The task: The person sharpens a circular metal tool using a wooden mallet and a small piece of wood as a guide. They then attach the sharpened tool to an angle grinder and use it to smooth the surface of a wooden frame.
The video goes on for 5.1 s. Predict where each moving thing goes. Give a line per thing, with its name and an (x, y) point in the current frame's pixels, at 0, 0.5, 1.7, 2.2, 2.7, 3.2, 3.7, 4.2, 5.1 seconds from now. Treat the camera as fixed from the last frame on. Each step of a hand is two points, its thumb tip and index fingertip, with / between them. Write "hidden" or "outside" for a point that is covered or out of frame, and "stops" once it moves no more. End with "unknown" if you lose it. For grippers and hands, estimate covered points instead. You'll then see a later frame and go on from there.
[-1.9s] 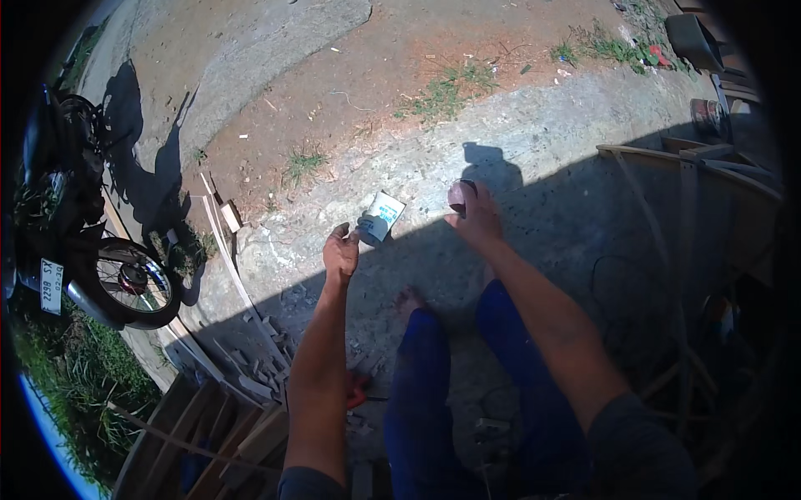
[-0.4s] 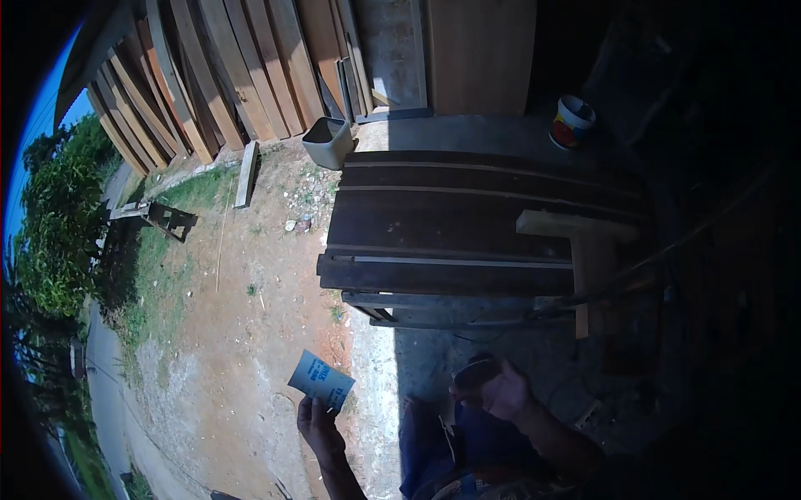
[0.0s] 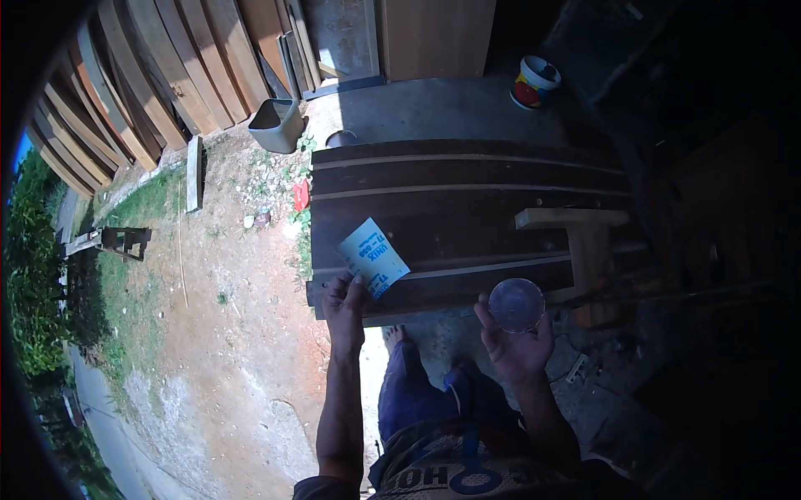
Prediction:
square sandpaper sheet with blue print: (374, 257) (422, 228) stops
round black grinder backing pad: (516, 305) (488, 229) (432, 225) stops
left hand: (360, 277)/(364, 273) (411, 240)/(404, 220) (408, 250)/(404, 223) (407, 249)/(404, 222) unknown
right hand: (545, 305)/(503, 291) (513, 223)/(481, 214) (428, 237)/(427, 206) (426, 241)/(435, 183) (430, 241)/(435, 180) (431, 240)/(432, 183) (430, 242)/(431, 185) (434, 247)/(442, 183) (442, 241)/(432, 196)

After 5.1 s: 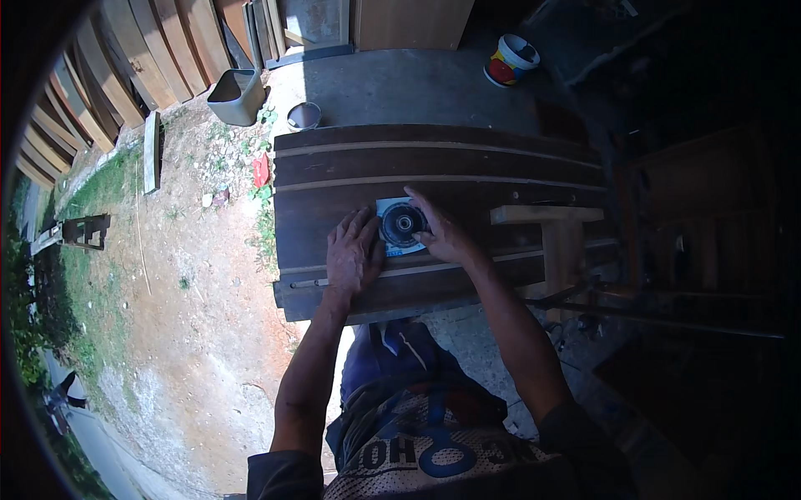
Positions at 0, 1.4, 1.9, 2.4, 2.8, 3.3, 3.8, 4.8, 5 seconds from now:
square sandpaper sheet with blue print: (399, 227) (401, 242) (387, 232) (452, 351) (532, 400) (581, 418) (613, 417) (648, 399) (651, 392)
round black grinder backing pad: (403, 224) (400, 231) (390, 231) (453, 365) (528, 410) (577, 421) (611, 419) (647, 402) (650, 394)
left hand: (379, 245)/(376, 218) (357, 233)/(353, 213) (369, 233)/(375, 228) (446, 354)/(446, 354) (527, 399)/(531, 398) (578, 410)/(581, 409) (614, 413)/(612, 412) (648, 398)/(646, 397) (651, 391)/(649, 390)
right hand: (417, 235)/(409, 188) (367, 198)/(368, 174) (390, 253)/(393, 232) (461, 361)/(461, 353) (537, 410)/(537, 401) (580, 428)/(578, 423) (611, 426)/(610, 423) (649, 405)/(648, 404) (653, 396)/(651, 394)

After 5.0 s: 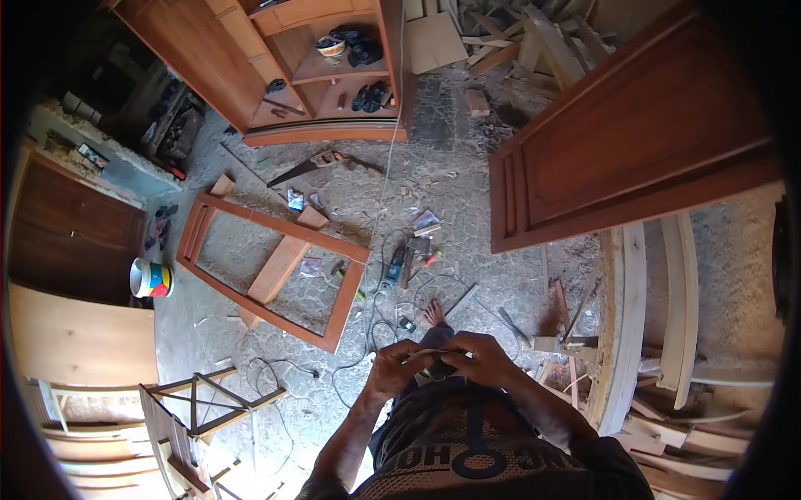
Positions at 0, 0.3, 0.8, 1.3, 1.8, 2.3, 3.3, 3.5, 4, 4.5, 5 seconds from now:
square sandpaper sheet with blue print: (436, 356) (439, 302) (443, 198) (422, 134) hidden hidden (345, 110) (333, 118) (316, 129) (264, 144) (261, 144)
round black grinder backing pad: (436, 366) (437, 315) (447, 203) (429, 133) hidden hidden (355, 108) (342, 114) (322, 124) (266, 141) (264, 137)
left hand: (430, 358)/(430, 355) (429, 310)/(427, 308) (438, 193)/(436, 193) (419, 130)/(419, 134) (372, 130)/(373, 137) (349, 121)/(351, 129) (345, 119)/(341, 124) (338, 117)/(334, 122) (314, 130)/(315, 132) (259, 151)/(261, 154) (258, 143)/(260, 145)
right hand: (446, 361)/(449, 352) (447, 306)/(445, 301) (447, 186)/(445, 187) (427, 130)/(423, 132) (376, 121)/(376, 124) (352, 117)/(353, 121) (344, 105)/(342, 113) (334, 108)/(332, 114) (317, 122)/(318, 127) (256, 138)/(259, 144) (255, 140)/(257, 141)

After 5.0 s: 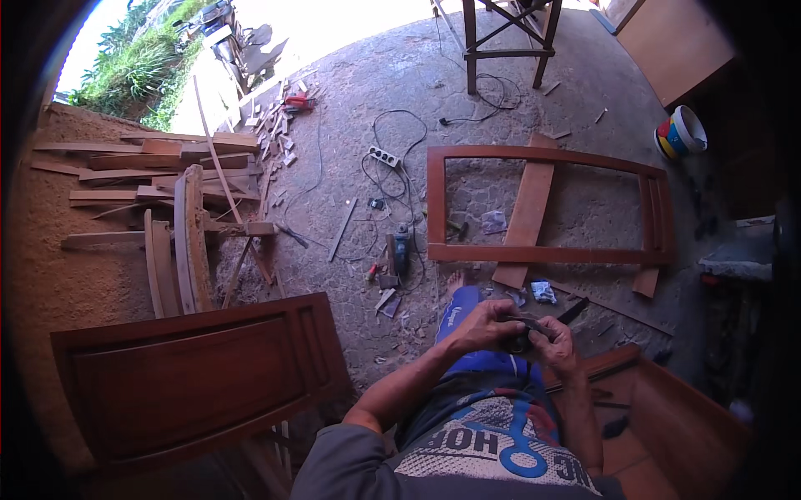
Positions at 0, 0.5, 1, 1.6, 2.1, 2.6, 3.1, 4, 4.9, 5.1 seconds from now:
square sandpaper sheet with blue print: (522, 327) (520, 283) (696, 358) (583, 298) (546, 287) (486, 252) (449, 252) (428, 248) (426, 286) (426, 296)
round black grinder backing pad: (518, 337) (521, 284) (696, 359) (583, 299) (547, 287) (485, 253) (449, 253) (427, 250) (427, 287) (426, 296)
left hand: (521, 327)/(522, 325) (475, 291)/(478, 290) (445, 281)/(444, 284) (583, 300)/(586, 305) (540, 283)/(539, 282) (472, 261)/(482, 252) (443, 262)/(447, 252) (422, 240)/(430, 242) (421, 284)/(424, 282) (421, 294)/(425, 291)
right hand: (532, 331)/(531, 331) (535, 281)/(533, 281) (697, 368)/(696, 369) (595, 311)/(591, 304) (472, 390)/(470, 391) (455, 360)/(453, 360) (446, 373)/(445, 376) (681, 381)/(676, 379) (557, 381)/(550, 378) (563, 370)/(556, 368)

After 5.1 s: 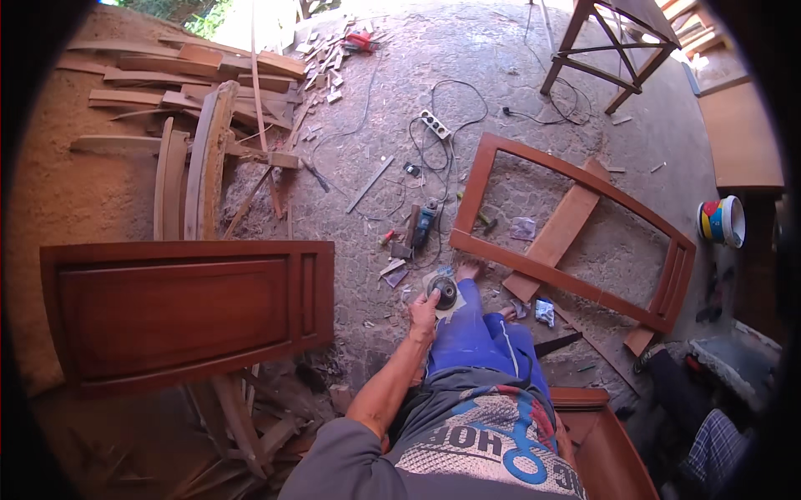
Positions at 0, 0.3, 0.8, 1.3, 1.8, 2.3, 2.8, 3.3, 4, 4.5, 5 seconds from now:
square sandpaper sheet with blue print: (442, 292) (437, 306) (407, 294) (421, 259) (517, 266) (553, 419) (527, 424) (518, 419) (545, 346) (534, 264) (565, 238)
round black grinder backing pad: (442, 292) (437, 306) (407, 294) (420, 260) (517, 266) (548, 414) (524, 422) (519, 417) (545, 346) (534, 265) (565, 238)
left hand: (438, 289)/(442, 287) (433, 304)/(435, 301) (400, 294)/(403, 292) (416, 253)/(420, 249) (524, 261)/(525, 263) (562, 389)/(558, 388) (531, 430)/(527, 424) (529, 428)/(522, 425) (538, 343)/(550, 342) (535, 264)/(535, 252) (563, 239)/(565, 232)
right hand: (543, 403)/(537, 398) (556, 391)/(550, 387) (539, 358)/(534, 355) (500, 352)/(495, 346) (483, 382)/(485, 376) (552, 441)/(553, 434) (525, 435)/(523, 434) (517, 422)/(516, 418) (507, 367)/(506, 363) (447, 344)/(445, 344) (441, 341)/(442, 346)

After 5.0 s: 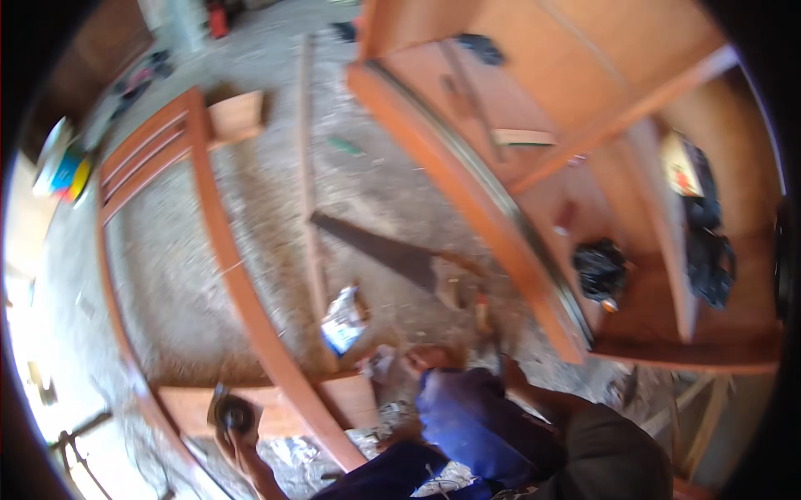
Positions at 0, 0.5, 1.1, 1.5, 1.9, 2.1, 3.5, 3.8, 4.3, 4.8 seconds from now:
square sandpaper sheet with blue print: (234, 414) (245, 406) (246, 409) (242, 407) (248, 405) stops
round black grinder backing pad: (234, 415) (244, 407) (246, 410) (244, 412) (248, 409) stops
wooden-handled chisel: (499, 356) (436, 374) (260, 397) (230, 418) (179, 384) (189, 387) (185, 401) (187, 399) (185, 392) (188, 390)
left hand: (238, 425)/(230, 417) (234, 414)/(235, 402) (255, 420)/(236, 418) (252, 408)/(237, 412) (255, 411)/(239, 407) (254, 415)/(239, 410) (257, 410)/(238, 403) stops
right hand: (507, 370)/(509, 358) (527, 333)/(525, 318) (272, 388)/(212, 374) (228, 426)/(218, 416) (183, 395)/(190, 387) (186, 387)/(188, 383) (185, 394)/(207, 399) stops

